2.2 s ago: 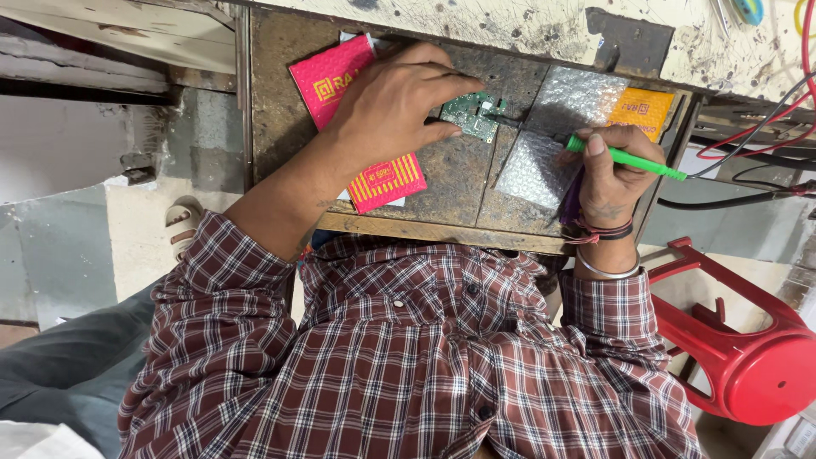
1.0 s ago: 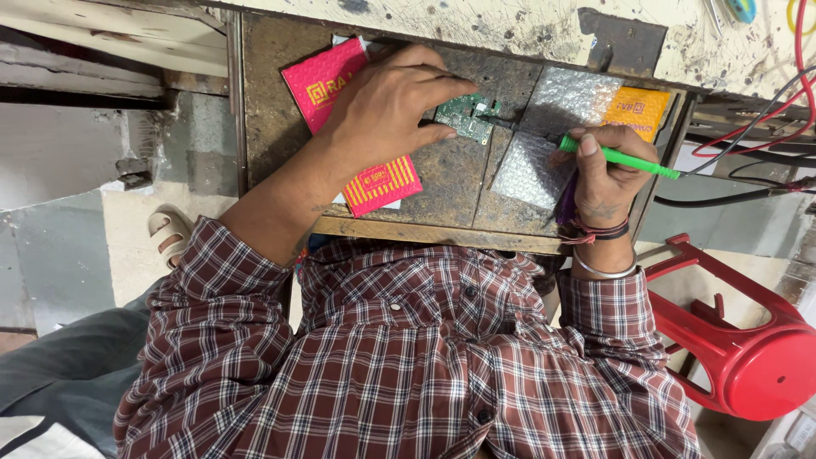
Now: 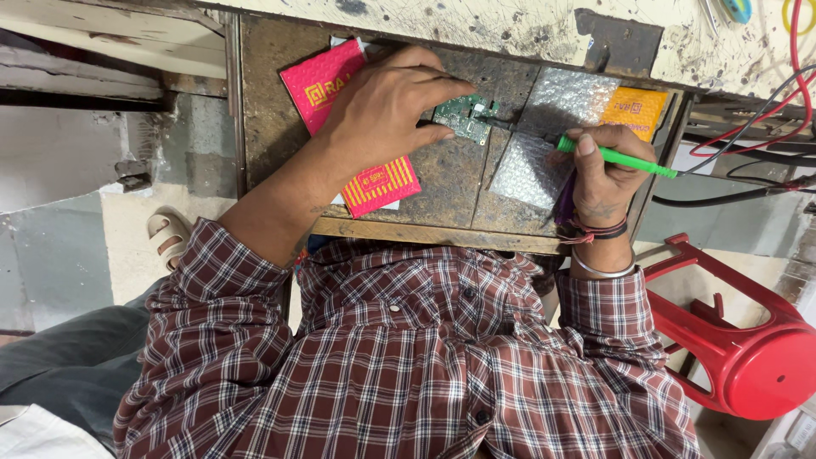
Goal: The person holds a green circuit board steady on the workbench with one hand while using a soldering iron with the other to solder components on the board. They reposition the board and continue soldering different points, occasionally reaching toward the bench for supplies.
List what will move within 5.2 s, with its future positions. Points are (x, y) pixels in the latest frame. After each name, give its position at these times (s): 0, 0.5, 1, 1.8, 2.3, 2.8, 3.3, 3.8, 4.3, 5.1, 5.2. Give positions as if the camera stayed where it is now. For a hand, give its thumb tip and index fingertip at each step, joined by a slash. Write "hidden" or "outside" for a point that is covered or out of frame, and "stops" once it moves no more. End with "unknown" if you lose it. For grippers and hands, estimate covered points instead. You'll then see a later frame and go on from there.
green-handled soldering iron: (581, 149) (582, 147) (582, 146) (582, 148) (582, 149) (580, 146) (578, 146) (577, 148) (574, 141) (568, 135) (568, 137)
right hand: (585, 137)/(580, 142) (587, 135)/(581, 140) (586, 136)/(580, 141) (585, 135)/(579, 140) (583, 135)/(575, 139) (581, 135)/(575, 139) (579, 134)/(571, 138) (579, 132)/(571, 137) (576, 128)/(570, 129) (563, 119)/(556, 118) (561, 120)/(555, 119)

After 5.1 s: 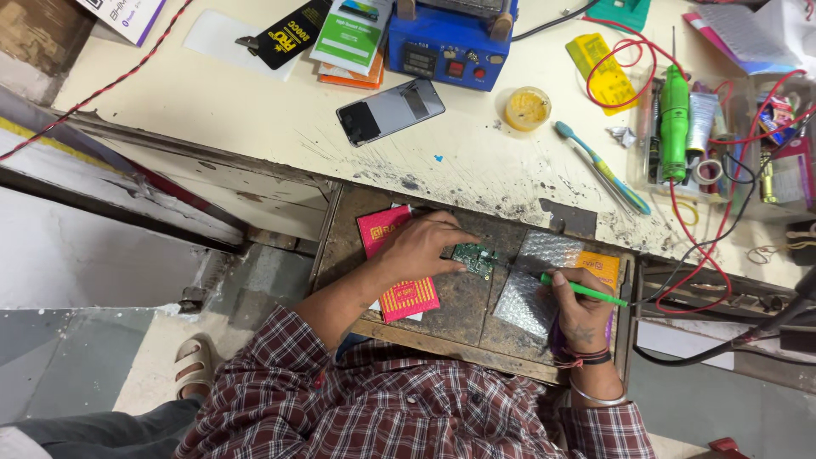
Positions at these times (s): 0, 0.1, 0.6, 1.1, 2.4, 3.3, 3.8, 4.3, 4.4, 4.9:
right hand: (555, 271)/(550, 271) (554, 271)/(550, 271) (551, 272)/(547, 273) (552, 276)/(549, 277) (561, 289)/(561, 294) (559, 286)/(558, 291) (558, 285)/(557, 291) (561, 287)/(560, 292) (558, 288)/(558, 294) (550, 288)/(548, 293)

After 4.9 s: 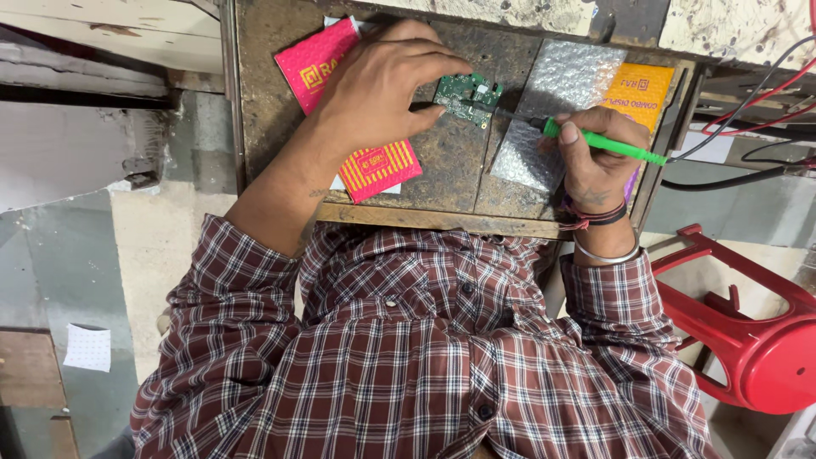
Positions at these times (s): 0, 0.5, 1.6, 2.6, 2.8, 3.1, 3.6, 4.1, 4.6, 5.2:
green-handled soldering iron: (569, 133) (569, 131) (571, 130) (570, 130) (569, 130) (568, 130) (557, 145) (544, 147) stops
small green circuit board: (467, 99) (467, 99) (468, 99) (467, 98) (466, 98) (465, 99) (466, 109) stops
left hand: (438, 112)/(465, 68) (439, 111)/(463, 69) (439, 111)/(463, 68) (440, 112)/(463, 70) (437, 113)/(460, 70) (437, 113)/(460, 71) (437, 123)/(462, 84) stops
right hand: (565, 121)/(561, 128) (568, 119)/(563, 124) (568, 120)/(564, 123) (568, 119)/(564, 124) (569, 118)/(563, 122) (566, 119)/(561, 122) (553, 137)/(549, 141) (541, 143)/(538, 143) stops

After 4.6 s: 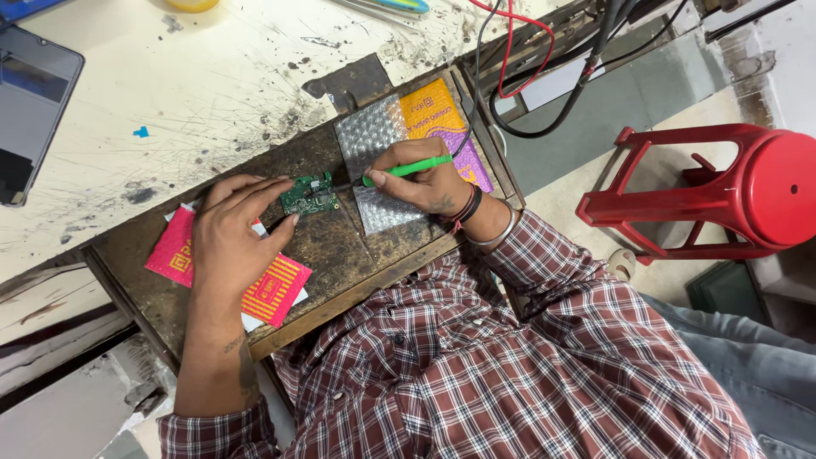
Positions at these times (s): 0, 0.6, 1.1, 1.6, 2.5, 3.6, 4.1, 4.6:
green-handled soldering iron: (381, 176) (382, 173) (384, 171) (386, 164) (389, 162) (396, 156) (396, 155) (390, 163)
right hand: (377, 177)/(378, 177) (377, 175)/(379, 175) (377, 169)/(377, 170) (377, 163)/(378, 166) (380, 157)/(382, 161) (385, 150)/(393, 154) (384, 149)/(391, 153) (381, 161)/(382, 164)

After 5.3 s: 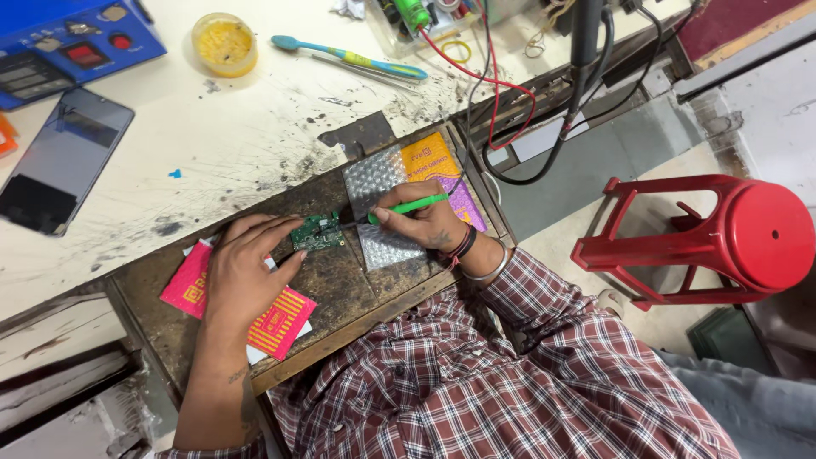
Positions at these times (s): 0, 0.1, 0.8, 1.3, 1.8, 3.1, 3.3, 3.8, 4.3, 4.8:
green-handled soldering iron: (385, 213) (386, 212) (389, 207) (390, 205) (401, 198) (398, 200) stops
right hand: (381, 214)/(381, 215) (381, 213)/(380, 214) (381, 205)/(382, 208) (382, 201)/(383, 204) (391, 194)/(395, 197) (387, 196)/(393, 199) stops

